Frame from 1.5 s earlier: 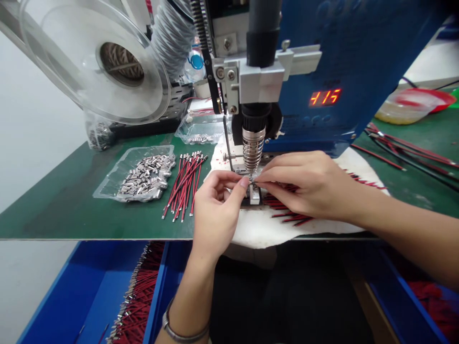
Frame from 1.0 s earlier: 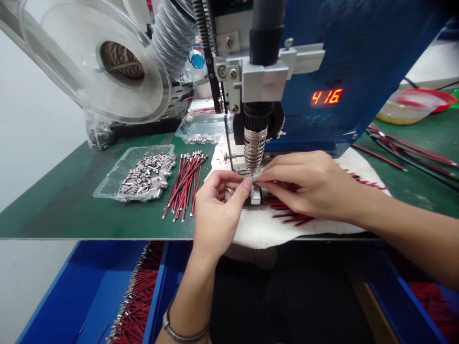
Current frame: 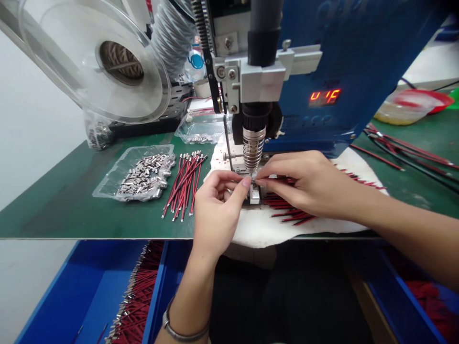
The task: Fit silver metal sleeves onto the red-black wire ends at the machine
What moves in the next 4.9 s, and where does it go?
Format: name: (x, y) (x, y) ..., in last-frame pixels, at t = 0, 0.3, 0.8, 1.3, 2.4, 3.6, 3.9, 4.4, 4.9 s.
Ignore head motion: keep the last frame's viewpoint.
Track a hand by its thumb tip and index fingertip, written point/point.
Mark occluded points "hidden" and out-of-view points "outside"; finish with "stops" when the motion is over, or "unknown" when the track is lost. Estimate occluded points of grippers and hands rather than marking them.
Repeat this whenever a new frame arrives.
left hand: (255, 179)/(243, 182) (254, 178)/(243, 182) (247, 173)/(241, 183) (249, 177)/(242, 182) (244, 175)/(240, 183) (241, 173)/(239, 182) (243, 173)/(240, 182) (242, 174)/(240, 183) (233, 169)/(235, 194)

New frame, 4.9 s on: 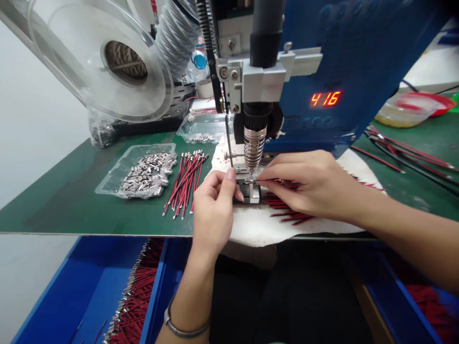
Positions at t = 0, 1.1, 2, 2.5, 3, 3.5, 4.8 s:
red-black wire: (263, 181) (281, 198) (279, 199) (281, 190) (283, 189) (284, 190) (280, 191)
silver metal sleeve: (247, 181) (252, 201) (250, 203) (249, 192) (254, 192) (255, 194) (250, 195)
left hand: (234, 168)/(236, 193) (239, 167)/(226, 200) stops
right hand: (265, 181)/(258, 188) (270, 195)/(269, 204) (266, 196)/(267, 204) (268, 189)/(271, 199) (273, 187)/(275, 192) (273, 189)/(275, 195) (270, 189)/(268, 199)

